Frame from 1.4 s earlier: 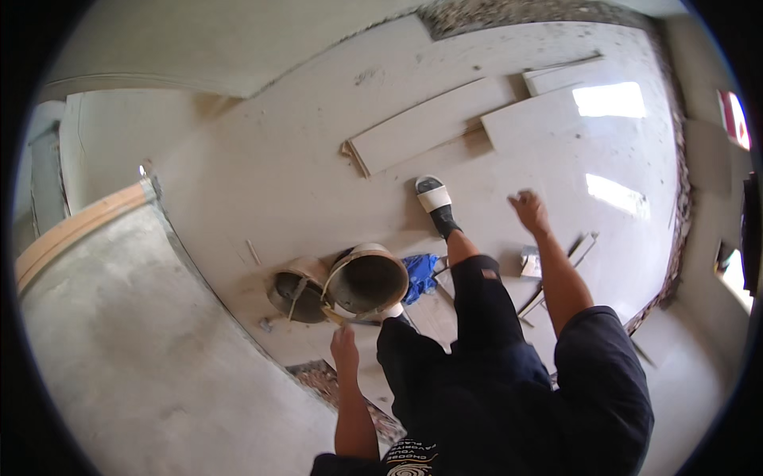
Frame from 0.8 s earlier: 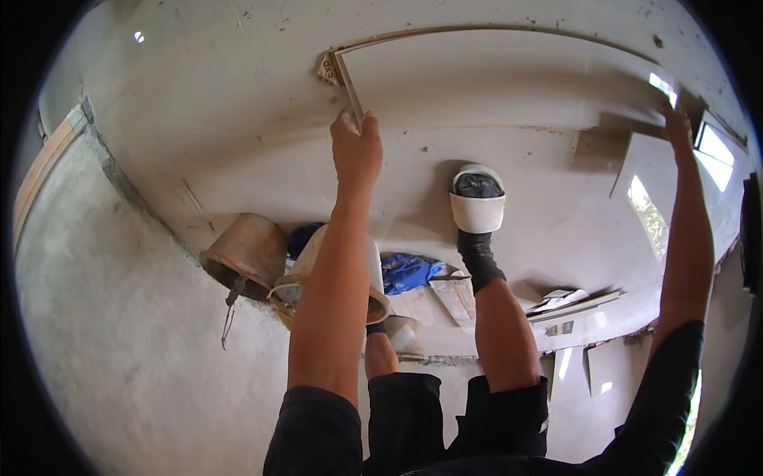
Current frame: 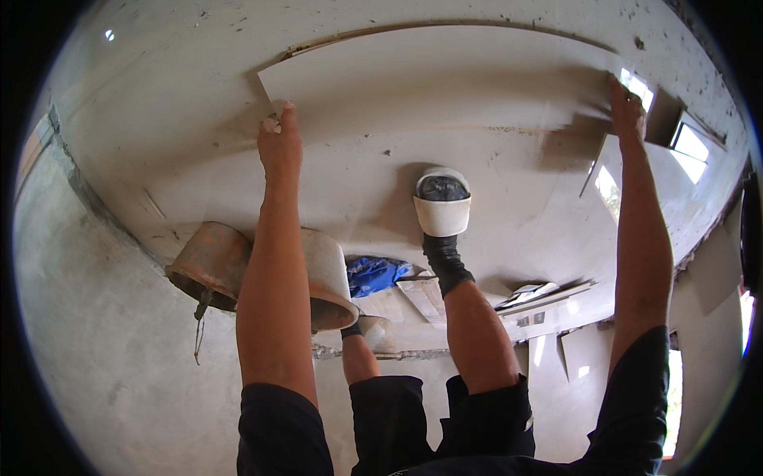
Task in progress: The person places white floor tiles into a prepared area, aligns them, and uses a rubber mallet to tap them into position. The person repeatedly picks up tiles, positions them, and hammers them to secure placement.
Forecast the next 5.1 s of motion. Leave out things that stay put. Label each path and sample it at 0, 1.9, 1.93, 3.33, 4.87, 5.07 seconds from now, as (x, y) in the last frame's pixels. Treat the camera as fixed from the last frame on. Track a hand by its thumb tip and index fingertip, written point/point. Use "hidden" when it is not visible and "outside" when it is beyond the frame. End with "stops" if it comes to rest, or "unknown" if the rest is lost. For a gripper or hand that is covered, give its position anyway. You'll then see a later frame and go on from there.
long white floor tile: (451, 75) outside outside outside hidden hidden
long white floor tile with ribbed back: hidden (476, 98) (497, 87) (358, 300) outside outside
left hand: (291, 102)/(286, 122) (251, 80)/(241, 93) (262, 86)/(252, 98) (204, 344)/(217, 328) outside outside
right hand: (607, 75)/(626, 93) (635, 76)/(638, 92) (634, 80)/(638, 95) (708, 230)/(705, 200) outside outside

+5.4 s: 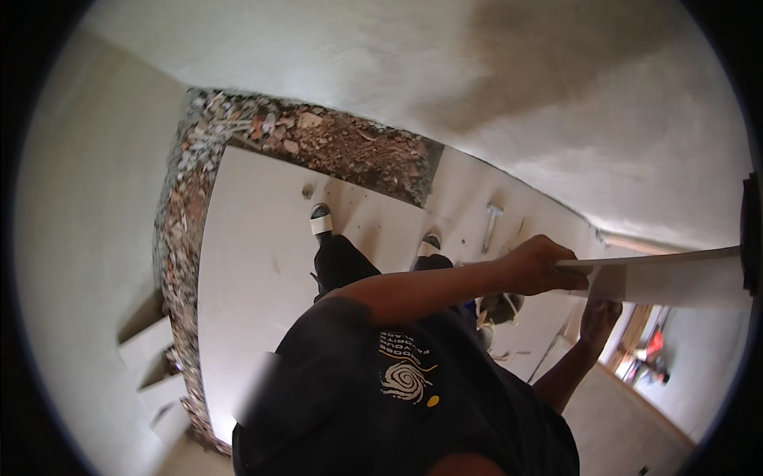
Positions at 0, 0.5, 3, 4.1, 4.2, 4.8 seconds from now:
long white floor tile with ribbed back: (662, 276) (495, 221) (448, 204) (441, 327) (441, 332) (428, 336)
left hand: (575, 290)/(574, 277) (361, 208)/(365, 205) unknown
right hand: (600, 302)/(605, 284) (472, 274)/(478, 273) (456, 211)/(465, 216) (423, 346)/(427, 346) (420, 353)/(426, 352) (409, 350)/(420, 349)

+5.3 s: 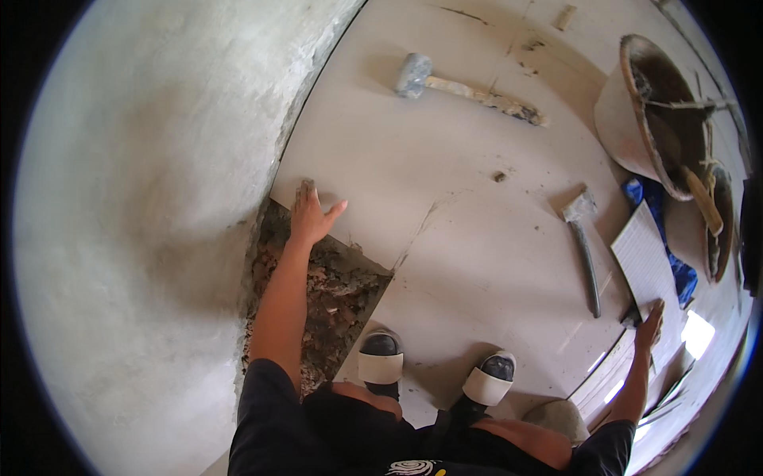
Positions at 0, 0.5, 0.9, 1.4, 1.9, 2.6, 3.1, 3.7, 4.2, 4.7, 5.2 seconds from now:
rubber mallet with wooden handle: (459, 90) (459, 90) (407, 70) (329, 145) (347, 146) (320, 142) (323, 144) (328, 102) (350, 46) (364, 26) (353, 56)
left hand: (345, 204)/(309, 180) (343, 204)/(295, 180) (338, 208)/(295, 181) (337, 207)/(297, 181) (335, 206)/(298, 182) (333, 201)/(298, 181) (328, 204)/(298, 187) (328, 188)/(296, 176) (346, 148)/(312, 132) (347, 143)/(313, 124) (345, 151)/(315, 126)
right hand: (650, 320)/(661, 299) (559, 150)/(565, 117) (441, 130)/(453, 122) (340, 190)/(354, 183) (342, 184)/(358, 186) (344, 196)/(362, 202) (341, 188)/(364, 191) (347, 154)/(370, 164) (354, 102)/(374, 119) (372, 74)/(392, 99) (365, 104)/(389, 121)

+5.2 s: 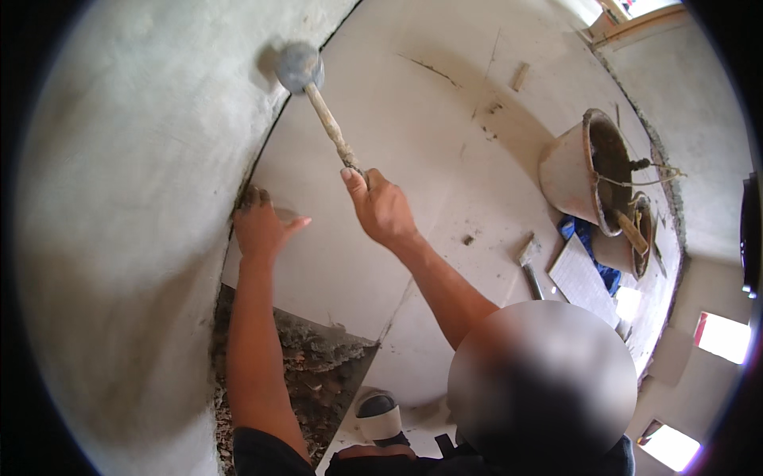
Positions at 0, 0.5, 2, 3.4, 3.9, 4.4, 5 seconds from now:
rubber mallet with wooden handle: (322, 112) (338, 117) (437, 184) (364, 69) (411, 91) (400, 148) (443, 177)
left hand: (302, 221)/(261, 190) (315, 222)/(272, 187) (410, 265)/(372, 213) unknown
right hand: (345, 177)/(364, 193) (363, 177)/(379, 194) (443, 235)/(452, 235) (383, 115)/(394, 131) (410, 141)/(418, 161) (431, 185)/(449, 195) (482, 207)/(491, 216)

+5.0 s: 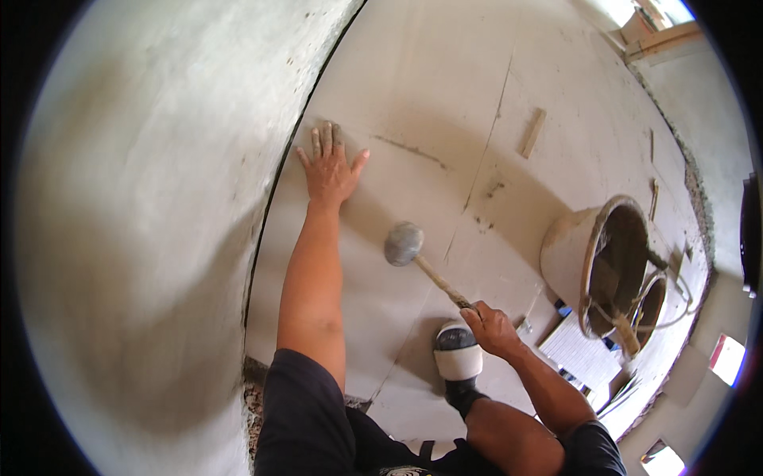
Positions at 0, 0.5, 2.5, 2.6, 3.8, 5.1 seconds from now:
rubber mallet with wooden handle: (430, 273) (394, 45) (393, 27) (394, 21) (392, 8) (452, 100)
right hand: (463, 311)/(475, 312) (414, 104)/(427, 115) (413, 70)/(426, 96) (413, 70)/(427, 96) (408, 61)/(421, 85) (471, 152)/(486, 178)

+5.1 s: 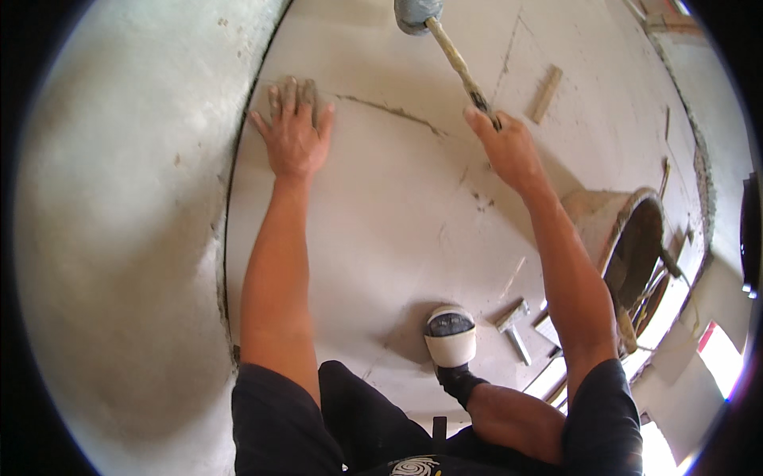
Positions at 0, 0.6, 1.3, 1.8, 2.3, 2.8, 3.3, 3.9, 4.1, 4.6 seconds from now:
long white floor tile with ribbed back: hidden (579, 326) (579, 326) (579, 326) (579, 326) (579, 326) (579, 326) (575, 311) (584, 313) (593, 338)
rubber mallet with wooden handle: (447, 50) (405, 259) (362, 341) (291, 358) (294, 323) (409, 397) (416, 398) stops
left hand: (329, 108)/(299, 82) (318, 355)/(279, 335) (281, 334)/(248, 318) (277, 337)/(253, 320) (273, 336)/(250, 318) (258, 324)/(236, 310) (264, 341)/(241, 328) (352, 359)/(334, 346) (337, 378)/(318, 368) (313, 401)/(292, 393)
right hand: (470, 115)/(488, 146) (432, 291)/(452, 284) (382, 344)/(406, 333) (303, 358)/(323, 343) (317, 333)/(342, 316) (435, 394)/(446, 386) (579, 343)/(598, 333) (577, 343)/(591, 326) (588, 341)/(598, 329) (605, 368)/(608, 364)

